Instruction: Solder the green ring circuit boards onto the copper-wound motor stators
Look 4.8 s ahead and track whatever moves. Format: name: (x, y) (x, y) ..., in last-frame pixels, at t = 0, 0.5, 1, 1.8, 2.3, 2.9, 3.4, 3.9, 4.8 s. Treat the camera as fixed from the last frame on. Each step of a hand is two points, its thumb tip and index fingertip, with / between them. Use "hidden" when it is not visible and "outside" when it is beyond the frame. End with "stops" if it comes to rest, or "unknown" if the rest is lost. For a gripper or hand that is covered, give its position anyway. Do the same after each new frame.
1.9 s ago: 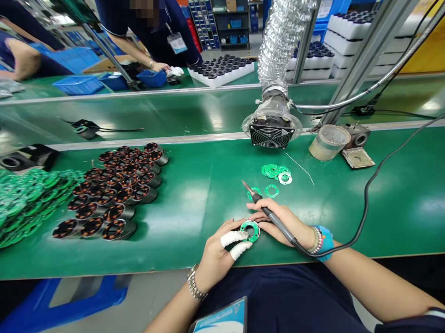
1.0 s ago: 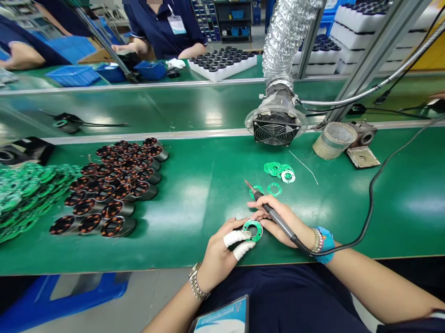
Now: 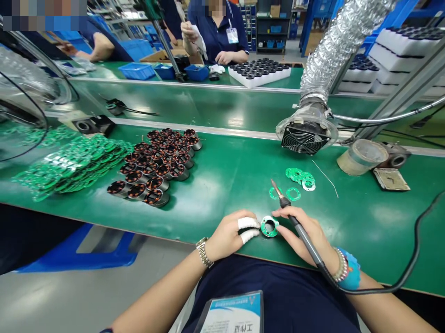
soldering iron: (299, 228) (292, 230) (285, 226) (317, 248) (319, 242) (289, 231) (294, 237) (287, 236) (311, 243)
left hand: (256, 233)/(260, 229) (267, 224)/(264, 224) (265, 224)/(263, 225) (262, 223)/(257, 224) (261, 222)/(257, 223) (261, 223)/(258, 224) (258, 237)/(264, 235) (266, 227)/(265, 229) (266, 230)/(262, 230)
right hand: (280, 227)/(277, 214) (276, 228)/(269, 217) (271, 221)/(264, 211) (296, 241)/(284, 230) (295, 235)/(286, 231) (275, 234)/(265, 220) (276, 235)/(272, 218) (273, 227)/(266, 221) (291, 234)/(284, 229)

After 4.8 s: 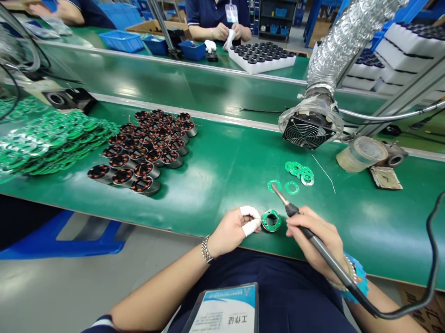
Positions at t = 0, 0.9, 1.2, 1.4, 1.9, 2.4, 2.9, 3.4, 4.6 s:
soldering iron: (311, 238) (323, 248) (316, 235) (292, 227) (293, 231) (293, 230) (289, 226) (284, 226) (330, 247)
left hand: (264, 223)/(260, 223) (263, 223)/(259, 223) (263, 223)/(260, 223) (262, 222)/(259, 221) (254, 227)/(255, 229) (271, 222)/(268, 221) (272, 223)/(267, 223) (270, 218)/(265, 221) (266, 225)/(262, 226)
right hand: (292, 228)/(285, 223) (300, 238)/(289, 234) (297, 230)/(289, 221) (277, 230)/(271, 215) (273, 229)/(275, 214) (276, 229)/(277, 212) (274, 219)/(267, 215) (274, 217)/(264, 212) (307, 239)/(298, 233)

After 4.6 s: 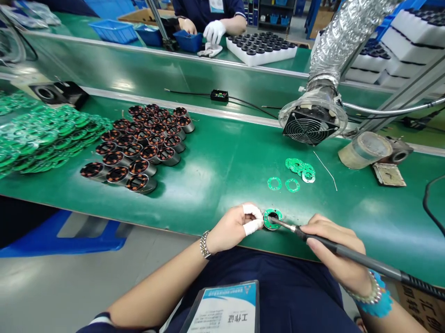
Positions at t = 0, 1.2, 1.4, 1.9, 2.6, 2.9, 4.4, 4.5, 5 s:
soldering iron: (334, 248) (304, 233) (295, 230) (291, 217) (291, 218) (290, 217) (292, 214) (297, 216) (291, 222)
stator with green ring board on top: (273, 219) (273, 219) (272, 218) (270, 210) stops
left hand: (266, 224)/(262, 225) (266, 226)/(262, 226) (266, 223)/(262, 223) (259, 218)/(262, 216) (253, 219)/(256, 216) (260, 213)/(257, 220) (256, 210)/(261, 208) (258, 214)/(263, 212) (259, 213)/(259, 211)
right hand: (309, 239)/(300, 233) (284, 233)/(284, 216) (274, 227)/(275, 210) (272, 220)/(272, 202) (271, 219)/(272, 203) (270, 220)/(271, 204) (274, 219)/(274, 200) (275, 224)/(277, 200) (271, 220)/(272, 207)

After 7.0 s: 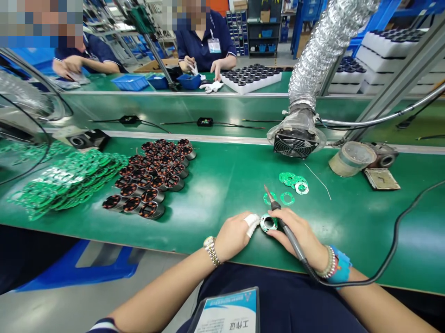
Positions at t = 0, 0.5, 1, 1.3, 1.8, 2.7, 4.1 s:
soldering iron: (286, 229) (287, 230) (286, 229) (286, 228) (285, 231) (285, 232) (358, 190)
stator with green ring board on top: (268, 223) (267, 225) (267, 224) (267, 225) (266, 224) (265, 224) (242, 140)
left hand: (258, 223)/(261, 225) (254, 225)/(259, 222) (257, 223)/(257, 222) (258, 220)/(260, 224) (259, 222)/(260, 224) (259, 228)/(262, 229) (258, 136)/(251, 133)
right hand: (271, 231)/(268, 216) (270, 230)/(267, 217) (270, 231)/(267, 217) (270, 231)/(268, 218) (269, 230)/(267, 218) (269, 230)/(267, 219) (338, 182)/(345, 171)

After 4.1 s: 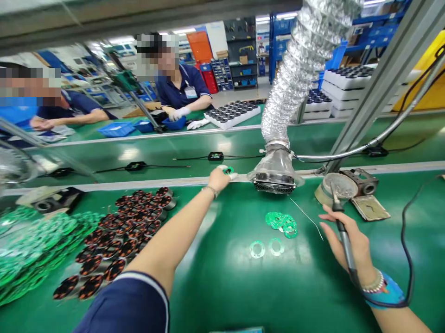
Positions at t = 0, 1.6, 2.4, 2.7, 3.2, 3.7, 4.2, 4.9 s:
soldering iron: (343, 236) (296, 234) (298, 247) (299, 269) (291, 265) (277, 259) (279, 313) (292, 301)
stator with green ring board on top: (227, 172) (125, 211) stops
copper-wound motor stator: (67, 288) (67, 288) (67, 288) (67, 288) (128, 277) (206, 298) (240, 307) (248, 327)
green ring circuit board: hidden hidden (286, 245) (286, 266) (284, 259) (272, 267) (259, 286) (261, 282)
left hand: (238, 175)/(231, 172) (265, 227)/(267, 213) (237, 285)/(230, 266) (239, 283)/(231, 264) (131, 283)/(111, 283) (217, 316)/(200, 273) (250, 332)/(242, 295) outside/(258, 302)
right hand: (323, 226)/(327, 213) (291, 238)/(290, 218) (289, 255)/(285, 237) (288, 275)/(280, 259) (283, 278)/(274, 260) (267, 277)/(261, 255) (263, 310)/(260, 303) (270, 309)/(273, 286)

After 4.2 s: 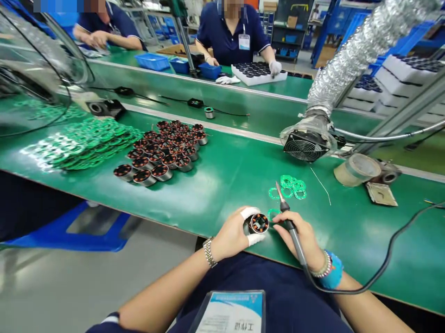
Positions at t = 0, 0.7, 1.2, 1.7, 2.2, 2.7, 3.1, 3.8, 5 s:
soldering iron: (292, 230) (304, 227) (316, 234) (313, 228) (314, 228) (318, 228) (316, 229) (314, 228) (306, 224)
copper-wound motor stator: (258, 224) (264, 233) (255, 212) (256, 210) (256, 210) (257, 211) (257, 211) (264, 218) (263, 218)
green ring circuit board: (275, 216) (275, 215) (275, 215) (275, 215) (275, 215) (275, 215) (275, 215) (288, 221) (286, 220)
left hand: (265, 238)/(262, 216) (269, 239)/(276, 221) (257, 226)/(255, 207) (258, 224)/(257, 206) (258, 224)/(258, 206) (258, 224)/(258, 208) (258, 224)/(258, 208) (266, 241)/(266, 208) (267, 230)/(268, 210)
right hand: (279, 227)/(278, 222) (284, 228)/(288, 217) (299, 228)/(295, 218) (296, 226)/(291, 221) (296, 227)/(292, 222) (300, 226)/(295, 221) (300, 224)/(296, 217) (294, 218)/(295, 207) (291, 224)/(290, 208)

